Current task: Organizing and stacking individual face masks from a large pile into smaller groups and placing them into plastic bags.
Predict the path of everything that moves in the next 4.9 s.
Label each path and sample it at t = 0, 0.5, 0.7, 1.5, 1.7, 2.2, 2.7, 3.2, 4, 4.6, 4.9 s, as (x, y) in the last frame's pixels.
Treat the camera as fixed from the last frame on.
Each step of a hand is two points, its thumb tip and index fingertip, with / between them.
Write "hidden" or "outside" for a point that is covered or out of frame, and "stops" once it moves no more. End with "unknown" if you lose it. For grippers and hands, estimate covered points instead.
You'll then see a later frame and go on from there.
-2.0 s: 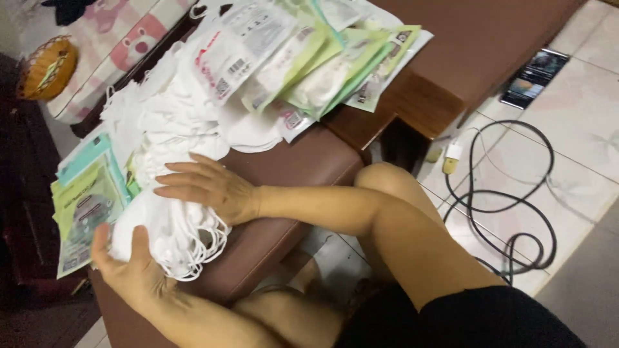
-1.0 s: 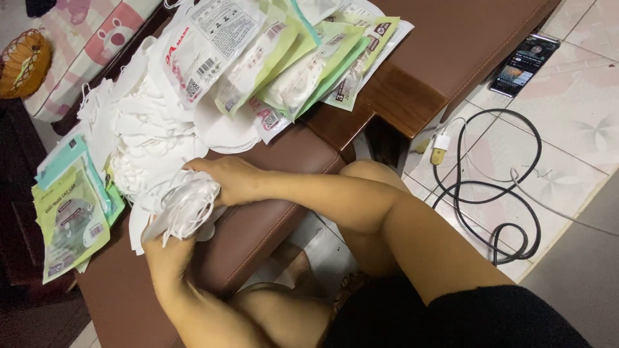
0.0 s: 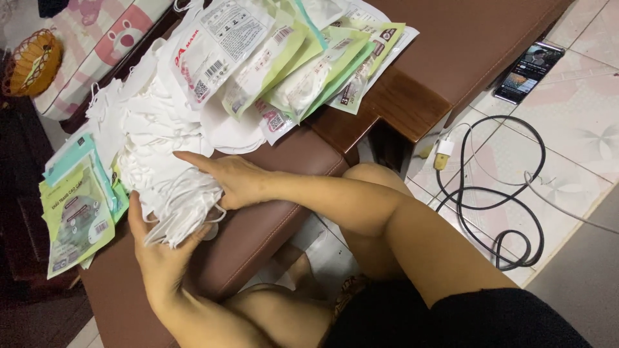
stack of white face masks: (182, 207) (189, 203) (188, 204) (186, 206) (181, 199) (186, 196) (167, 213) (169, 209) stops
left hand: (208, 230)/(135, 195) (206, 211)/(153, 193) (202, 210)/(168, 198) (188, 199)/(145, 193) (175, 196)/(151, 190) (174, 200)/(162, 190) (146, 215)/(147, 203) stops
right hand: (224, 204)/(179, 153) (222, 207)/(191, 165) (215, 210)/(190, 172) (206, 193)/(197, 174) (208, 182)/(196, 166) (215, 180)/(204, 166) (183, 188)/(177, 179) (186, 186)/(181, 182) (186, 195)/(181, 189) (191, 197)/(185, 186) (192, 193)/(178, 182)

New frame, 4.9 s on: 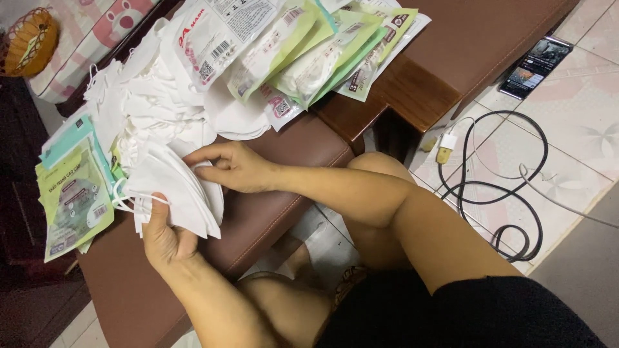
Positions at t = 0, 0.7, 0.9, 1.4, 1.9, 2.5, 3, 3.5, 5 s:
left hand: (157, 194)/(150, 182) (157, 196)/(150, 181) (156, 196)/(149, 182) (158, 193)/(154, 181) (175, 195)/(163, 185) (169, 196)/(158, 188) (171, 196)/(159, 187) (168, 195)/(157, 186) (191, 202)/(137, 186)
right hand: (201, 172)/(187, 161) (199, 172)/(189, 163) (200, 168)/(190, 161) (202, 170)/(188, 157) (212, 169)/(203, 161) (213, 159)/(198, 156) (203, 176)/(182, 144) (207, 186)/(195, 171) (219, 190)/(193, 125)

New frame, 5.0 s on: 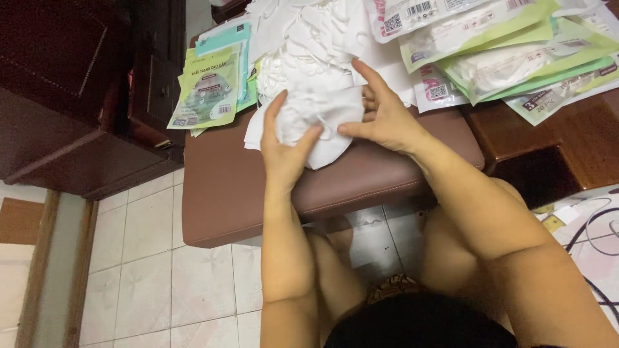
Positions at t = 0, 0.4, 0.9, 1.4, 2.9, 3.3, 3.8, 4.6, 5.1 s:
stack of white face masks: (317, 124) (330, 121) (322, 128) (330, 131) (318, 128) (321, 129) (327, 128) (313, 112) (306, 105)
light green plastic mask bag: (208, 89) (208, 89) (208, 89) (208, 89) (263, 147) (271, 138) (270, 126) (288, 100) (288, 88)
left hand: (319, 132)/(285, 96) (340, 149)/(297, 87) (316, 126)/(279, 96) (225, 112)/(223, 115) (276, 145)/(276, 138) (283, 133)/(282, 126) (299, 128)/(301, 124) (336, 134)/(332, 147) (329, 128)/(325, 132)
right hand: (345, 134)/(354, 63) (350, 140)/(347, 101) (330, 131)/(335, 113) (339, 134)/(340, 115) (336, 131)/(331, 107) (336, 129)/(334, 115) (332, 131)/(334, 111) (328, 141)/(327, 123) (332, 148)/(327, 132)

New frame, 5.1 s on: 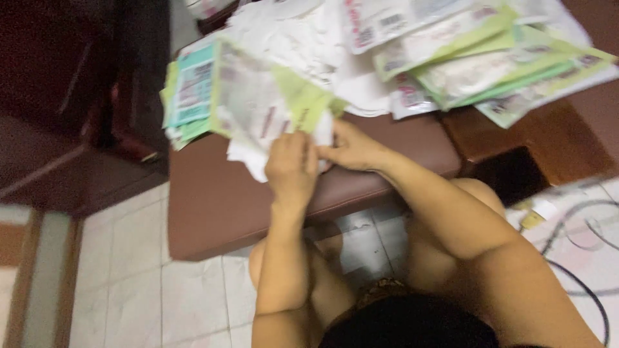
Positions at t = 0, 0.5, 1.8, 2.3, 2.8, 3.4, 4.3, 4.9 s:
stack of white face masks: (288, 118) (286, 118) (262, 76) (271, 98) (274, 119) (276, 141) outside outside
light green plastic mask bag: (271, 102) (288, 104) (269, 71) (274, 99) (311, 138) (262, 137) outside outside
left hand: (311, 141)/(308, 145) (338, 135)/(342, 135) (293, 119)/(281, 110) (274, 147)/(266, 136) (247, 144)/(228, 124) (216, 134)/(212, 126) (195, 140)/(199, 132) (197, 137)/(198, 131)
right hand: (315, 160)/(311, 144) (325, 136)/(319, 135) (321, 138)/(313, 109) (336, 117)/(322, 116) (351, 112)/(336, 105) (326, 120)/(335, 89) outside outside

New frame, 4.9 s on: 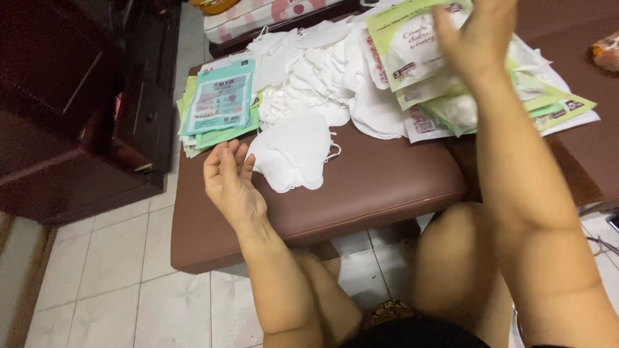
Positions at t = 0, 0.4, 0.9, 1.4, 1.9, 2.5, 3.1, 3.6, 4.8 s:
small stack of white face masks: (295, 150) (295, 150) (295, 151) (275, 139) (227, 150) (252, 153) (247, 160) (233, 157) (199, 165)
white face mask: hidden hidden hidden hidden (295, 147) (296, 119) (256, 144) hidden hidden
white face mask: hidden hidden hidden hidden hidden hidden hidden (299, 149) (190, 149)
left hand: (224, 152)/(224, 146) (224, 153)/(225, 150) (239, 131)/(240, 131) (244, 143)/(242, 137) (202, 158)/(189, 151) (227, 156)/(229, 147) (232, 155)/(194, 141) (214, 166)/(214, 149) (176, 175)/(172, 172)
right hand: (440, 8)/outside (304, 152)/(307, 114) (318, 128)/(315, 112) (309, 103)/(306, 104) (307, 144)/(311, 121) (310, 101)/(313, 100) (300, 114)/(303, 109) (307, 146)/(311, 119) (296, 135)/(298, 127)

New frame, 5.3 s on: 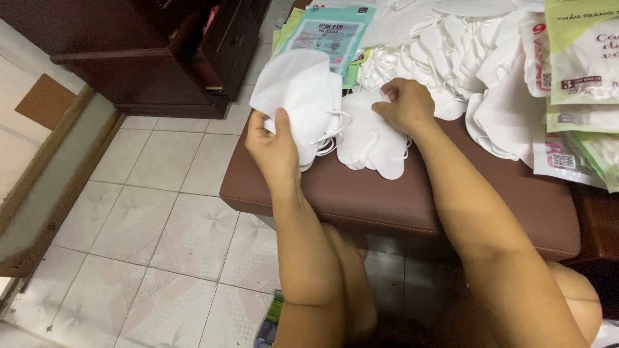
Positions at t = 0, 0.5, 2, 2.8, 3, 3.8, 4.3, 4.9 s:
small stack of white face masks: (300, 104) (324, 109) (336, 106) (350, 112) (356, 109) (333, 94) (333, 94) (346, 111)
white face mask: (370, 126) (415, 65) hidden hidden hidden hidden hidden hidden
white face mask: hidden (384, 146) (394, 134) (361, 103) hidden hidden hidden hidden
white face mask: hidden hidden hidden hidden hidden (382, 121) (386, 115) (369, 94)
left hand: (278, 109)/(277, 105) (307, 113)/(308, 113) (317, 121)/(324, 109) (342, 109)/(339, 113) (343, 109)/(339, 112) (316, 99)/(311, 99) (317, 100)/(311, 99) (353, 99)/(339, 104)
right hand: (379, 107)/(387, 92) (453, 54)/(453, 53) (408, 112)/(407, 104) (403, 80)/(405, 80) (395, 116)/(409, 88) (394, 116)/(404, 98) (399, 104)/(407, 93) (389, 87)/(396, 87)

